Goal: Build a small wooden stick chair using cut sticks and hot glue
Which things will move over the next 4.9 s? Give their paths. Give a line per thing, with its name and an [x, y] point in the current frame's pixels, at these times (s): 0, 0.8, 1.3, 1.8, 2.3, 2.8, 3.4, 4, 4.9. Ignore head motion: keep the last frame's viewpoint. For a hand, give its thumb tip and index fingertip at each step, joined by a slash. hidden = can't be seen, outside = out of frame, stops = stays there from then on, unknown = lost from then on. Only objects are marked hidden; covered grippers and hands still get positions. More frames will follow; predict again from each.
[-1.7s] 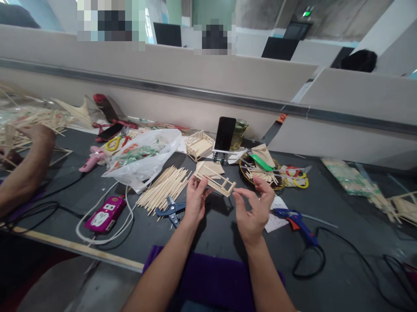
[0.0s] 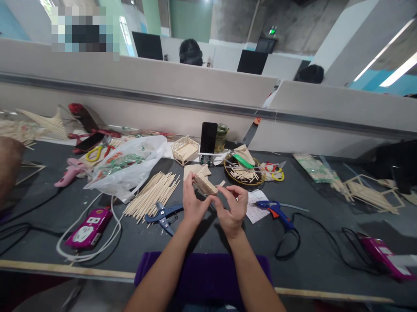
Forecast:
left hand: [212, 191]/[192, 171] [211, 192]/[193, 173] [210, 191]/[192, 173] [212, 192]/[196, 174] [212, 192]/[199, 174] [213, 192]/[200, 174] [212, 191]/[198, 173] [211, 190]/[193, 171] [205, 187]/[187, 169]
right hand: [214, 195]/[217, 186] [271, 191]/[261, 198] [227, 194]/[225, 193] [239, 189]/[234, 192] [237, 177]/[234, 182] [230, 181]/[225, 178] [231, 181]/[228, 186] [245, 197]/[247, 193] [215, 194]/[214, 202]

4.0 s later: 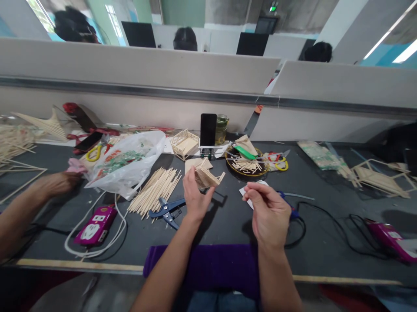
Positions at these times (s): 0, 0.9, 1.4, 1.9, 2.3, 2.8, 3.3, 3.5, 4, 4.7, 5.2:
small wooden stick chair: [207, 178] [201, 174] [191, 170] [197, 173] [193, 172] [188, 172] [192, 172] [195, 175] [210, 182] [213, 189] [213, 188]
left hand: [212, 183]/[193, 165] [206, 180]/[186, 164] [200, 174]/[175, 163] [189, 172]/[179, 170] [195, 174]/[173, 167] [196, 175]/[172, 167] [180, 172]/[182, 171] [177, 171]/[188, 167] [197, 174]/[209, 172] [204, 178]/[210, 178] [202, 179]/[206, 178]
right hand: [248, 189]/[250, 185] [217, 187]/[217, 195] [233, 192]/[227, 196] [210, 199]/[208, 201] [206, 201]/[201, 207] [198, 205]/[195, 213] [245, 199]/[240, 198] [248, 201]/[246, 198] [246, 205]/[244, 210] [221, 181]/[224, 184] [111, 153]/[110, 147]

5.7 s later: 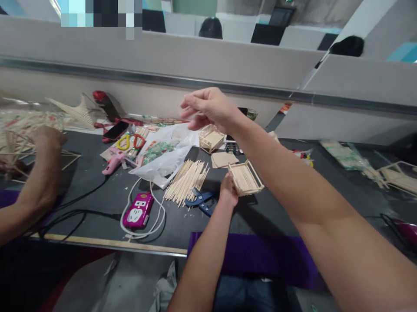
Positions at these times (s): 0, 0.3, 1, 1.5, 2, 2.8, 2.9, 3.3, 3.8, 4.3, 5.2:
small wooden stick chair: [245, 179] [247, 176] [252, 179] [254, 177] [253, 176] [255, 178] [255, 178] [256, 178] [259, 178] [261, 175] [261, 175]
short wooden stick: hidden hidden hidden hidden hidden hidden hidden [266, 156] [258, 178] [257, 179] [264, 178]
left hand: [237, 171]/[239, 170] [238, 170]/[240, 168] [247, 169]/[245, 167] [252, 170]/[248, 165] [251, 173]/[249, 167] [247, 177]/[247, 171] [247, 177]/[247, 170] [247, 174]/[246, 169] [255, 173]/[250, 166] [257, 181]/[257, 177] [257, 179]/[256, 178]
right hand: [176, 94]/[179, 109] [237, 111]/[231, 110] [273, 167]/[267, 170] [264, 174]/[259, 175] [263, 178]/[257, 177] [270, 157]/[268, 160] [268, 158]/[267, 161] [273, 159]/[267, 159] [265, 177]/[260, 176] [264, 177]/[259, 176] [271, 177]/[270, 178]

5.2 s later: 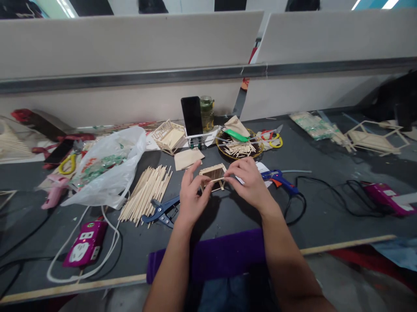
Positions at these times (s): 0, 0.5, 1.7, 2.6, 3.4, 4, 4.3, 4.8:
short wooden stick: [218, 179] [218, 179] [217, 180] [211, 179] [211, 178] [205, 176] [171, 166] [196, 169]
short wooden stick: hidden hidden hidden hidden hidden [229, 145] [219, 162] [212, 181]
left hand: [211, 182]/[210, 181] [211, 182]/[210, 183] [210, 182]/[210, 183] [207, 180]/[206, 182] [206, 181]/[206, 182] [198, 180]/[199, 181] [176, 173]/[178, 174] [196, 175]/[193, 178]
right hand: [226, 176]/[224, 178] [226, 176]/[223, 179] [226, 176]/[221, 178] [243, 148]/[237, 150] [232, 147]/[230, 150] [233, 146]/[233, 149] [227, 163]/[223, 164] [220, 177]/[216, 178]

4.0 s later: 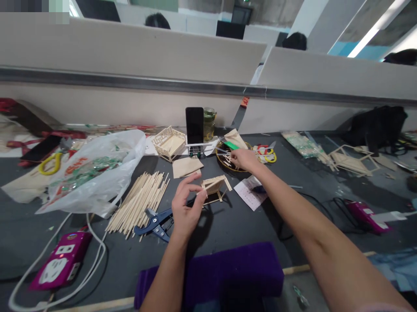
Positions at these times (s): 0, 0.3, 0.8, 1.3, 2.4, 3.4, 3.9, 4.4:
short wooden stick: [210, 186] [176, 174] [200, 178] stops
short wooden stick: [229, 156] [224, 174] [215, 192] [214, 192] [216, 192] stops
left hand: [202, 190]/[203, 192] [181, 181]/[182, 183] [201, 185]/[197, 188] [205, 187]/[201, 189] stops
right hand: [234, 157]/[232, 160] [233, 175]/[228, 176] [224, 189]/[219, 189] [222, 188]/[218, 189] [225, 187]/[220, 175] [224, 187]/[222, 169] stops

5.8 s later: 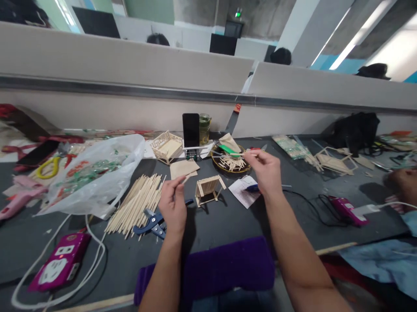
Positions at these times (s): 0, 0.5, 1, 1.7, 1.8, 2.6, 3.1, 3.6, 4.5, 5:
short wooden stick: [189, 176] [173, 178] [129, 194] [107, 248] [117, 243] [208, 210] [223, 209] [222, 212] [182, 182] [184, 178]
short wooden stick: [237, 154] [258, 167] hidden hidden hidden hidden hidden hidden hidden hidden
blue-handled cutters: [152, 224] [152, 224] [152, 224] [161, 228] [174, 224] [225, 221] [235, 218] [239, 226] [225, 229] [225, 229]
left hand: [184, 184]/[187, 178] [173, 181]/[171, 183] [131, 190]/[129, 192] [115, 246]/[116, 239] [121, 246]/[123, 237] [206, 220]/[222, 218] [212, 219]/[234, 217] [215, 230]/[242, 227] [189, 184]/[180, 174] [189, 177]/[184, 173]
right hand: [243, 155]/[241, 157] [263, 166]/[260, 169] [212, 240]/[207, 225] [170, 243]/[170, 213] [181, 245]/[173, 212] [227, 226]/[224, 202] [231, 223]/[230, 200] [236, 232]/[232, 221] [224, 241]/[220, 217] [249, 180]/[247, 182]

